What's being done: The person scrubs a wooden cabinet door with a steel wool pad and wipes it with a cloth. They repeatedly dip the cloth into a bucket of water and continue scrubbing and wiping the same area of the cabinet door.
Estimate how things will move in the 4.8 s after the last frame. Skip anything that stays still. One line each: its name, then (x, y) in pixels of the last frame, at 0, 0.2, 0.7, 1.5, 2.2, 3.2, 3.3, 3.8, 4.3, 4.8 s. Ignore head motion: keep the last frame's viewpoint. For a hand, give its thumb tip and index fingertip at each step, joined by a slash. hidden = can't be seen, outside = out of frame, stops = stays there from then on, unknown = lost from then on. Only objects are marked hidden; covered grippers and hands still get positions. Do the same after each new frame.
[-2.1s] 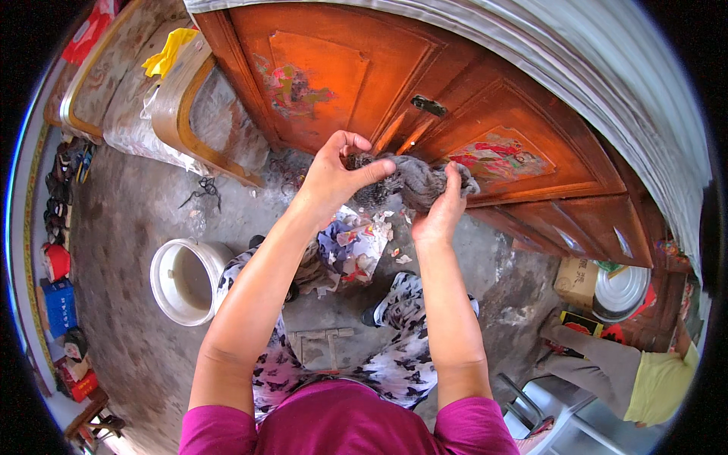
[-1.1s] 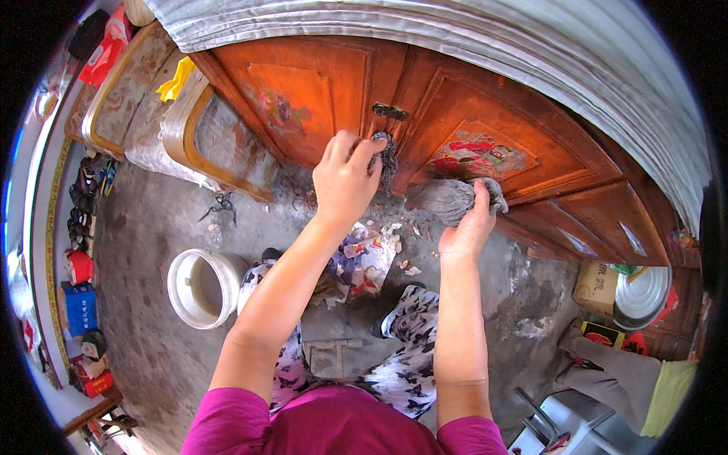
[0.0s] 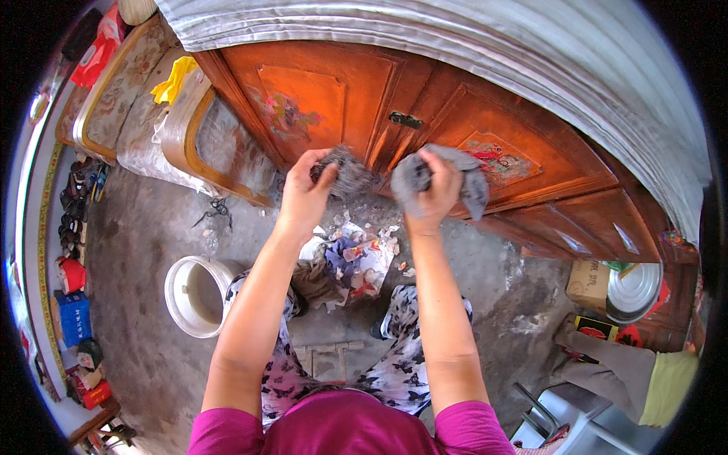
steel wool pad: (344, 172) (324, 161) (330, 167) (363, 183) (459, 170) (418, 182) (428, 182) (418, 183) stops
grey cloth: (438, 176) (394, 196) (424, 154) (340, 233) (301, 191) (295, 189) (304, 188) (317, 188) (331, 190) (328, 190)
left hand: (334, 168)/(335, 155) (308, 162)/(318, 149) (314, 165)/(329, 156) (342, 184)/(340, 174) (259, 156)/(302, 147) (263, 165)/(289, 156) (267, 167)/(297, 155) (290, 164)/(318, 158) (310, 175)/(324, 168) (316, 175)/(321, 166)
right hand: (419, 170)/(423, 154) (403, 196)/(406, 178) (452, 145)/(472, 141) (339, 202)/(356, 186) (447, 165)/(470, 173) (415, 174)/(432, 179) (422, 174)/(436, 181) (427, 171)/(433, 183) (416, 169)/(426, 181) (422, 169)/(430, 176)

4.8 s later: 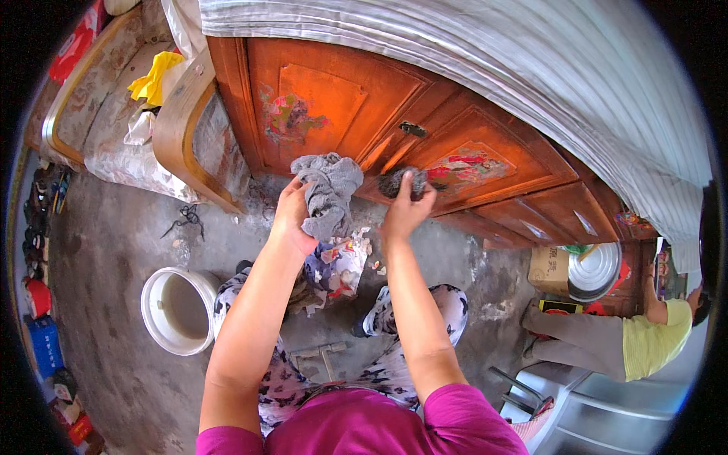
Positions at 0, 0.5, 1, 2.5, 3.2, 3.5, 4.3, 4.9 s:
steel wool pad: (402, 183) (397, 195) (429, 188) (436, 189) (448, 191) (452, 191) (463, 200) (462, 202)
grey cloth: (328, 191) (356, 200) (396, 167) (371, 191) (374, 189) (381, 163) (388, 149) (327, 206)
left hand: (316, 177)/(321, 168) (354, 180)/(349, 174) (385, 187)/(388, 158) (364, 205)/(375, 194) (374, 200)/(379, 190) (366, 170)/(378, 153) (381, 148)/(382, 142) (334, 206)/(330, 202)
right hand: (409, 172)/(415, 179) (396, 188)/(403, 192) (430, 176)/(435, 179) (441, 180)/(451, 175) (457, 180)/(462, 178) (461, 181)/(465, 179) (471, 190)/(473, 188) (472, 195)/(473, 192)

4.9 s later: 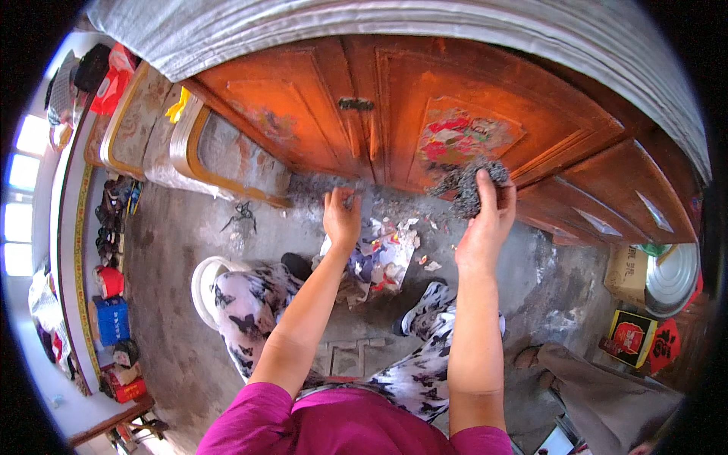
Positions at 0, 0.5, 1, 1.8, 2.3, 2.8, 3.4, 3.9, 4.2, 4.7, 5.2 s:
steel wool pad: (473, 185) (469, 186) (473, 187) (481, 121) (450, 125) (443, 144) (438, 147) (472, 129) (464, 152) (528, 148) (562, 149)
grey cloth: (348, 200) (373, 195) (362, 164) (396, 191) (390, 198) (393, 198) (394, 199) (391, 195) (394, 196) (390, 204) (391, 204)
left hand: (356, 200)/(351, 196) (372, 190)/(362, 190) (363, 172)/(353, 164) (388, 171)/(371, 158) (385, 173)/(361, 145) (389, 174)/(364, 145) stops
right hand: (482, 175)/(489, 172) (481, 172)/(487, 168) (479, 175)/(489, 172) (474, 133)/(478, 110) (456, 140)/(448, 119) (457, 150)/(442, 131) (454, 148)/(444, 131) (468, 139)/(461, 121) (465, 158)/(457, 141) (519, 141)/(534, 133) (551, 141)/(561, 132)

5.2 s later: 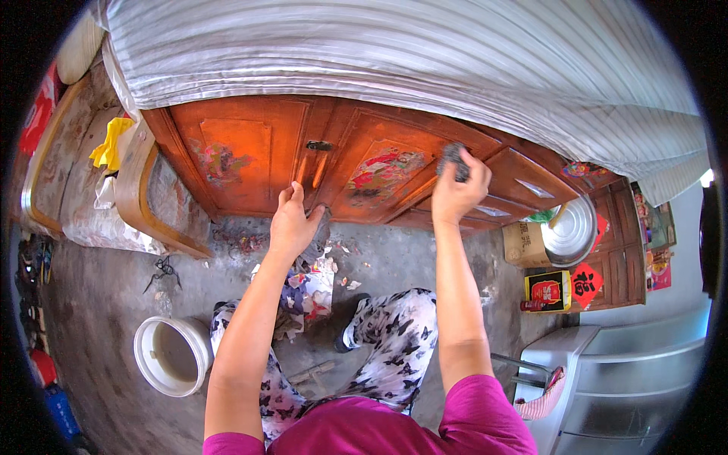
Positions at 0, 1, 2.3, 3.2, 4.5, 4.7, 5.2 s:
steel wool pad: (454, 162) (394, 141) (414, 208) (445, 186) (462, 167) (407, 217) (392, 219)
grey cloth: (322, 229) (314, 228) (315, 228) (309, 230) (303, 235) (313, 234) (313, 233)
left hand: (318, 208)/(292, 182) (313, 210)/(290, 181) (314, 212)/(291, 183) (309, 211)/(286, 183) (304, 213)/(282, 182) (311, 212)/(288, 181) (304, 214)/(282, 183)
right hand: (445, 158)/(452, 151) (396, 149)/(399, 138) (418, 200)/(424, 200) (450, 180)/(459, 178) (457, 163)/(469, 164) (407, 208)/(412, 211) (382, 215)/(388, 216)

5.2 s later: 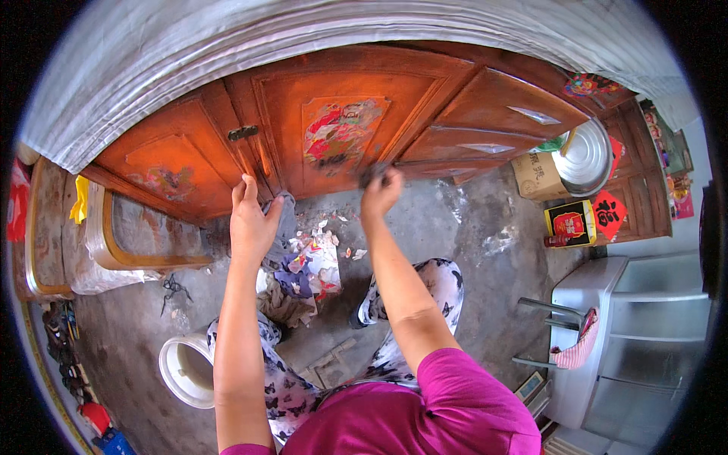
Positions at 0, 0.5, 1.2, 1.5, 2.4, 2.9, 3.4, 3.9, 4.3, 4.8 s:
steel wool pad: (374, 176) (362, 186) (353, 182) (366, 161) (369, 168) (360, 158) (368, 171) (356, 176) (362, 156) (360, 164)
right hand: (361, 175)/(369, 174) (360, 182)/(363, 185) (358, 164)/(364, 169) (371, 151)/(374, 156) (369, 157)/(372, 164) (370, 144)/(370, 152) (368, 158)/(372, 162) (357, 161)/(362, 166) (364, 148)/(372, 150) (362, 155)/(371, 154)

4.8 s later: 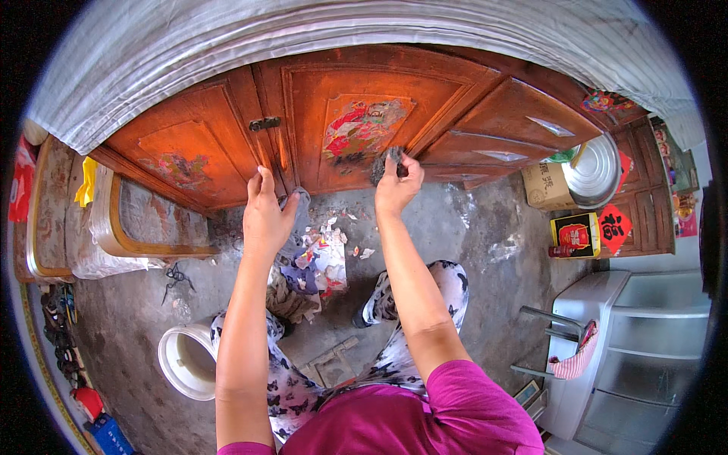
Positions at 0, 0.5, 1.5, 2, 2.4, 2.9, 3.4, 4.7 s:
steel wool pad: (388, 165) (436, 116) (371, 187) (419, 140) (414, 152) (443, 109) (450, 110) (402, 127)
right hand: (392, 156)/(400, 156) (436, 113)/(448, 104) (379, 172)/(384, 178) (420, 132)/(433, 129) (418, 141)/(428, 136) (438, 111)/(447, 95) (449, 111)/(460, 104) (401, 128)/(405, 112)

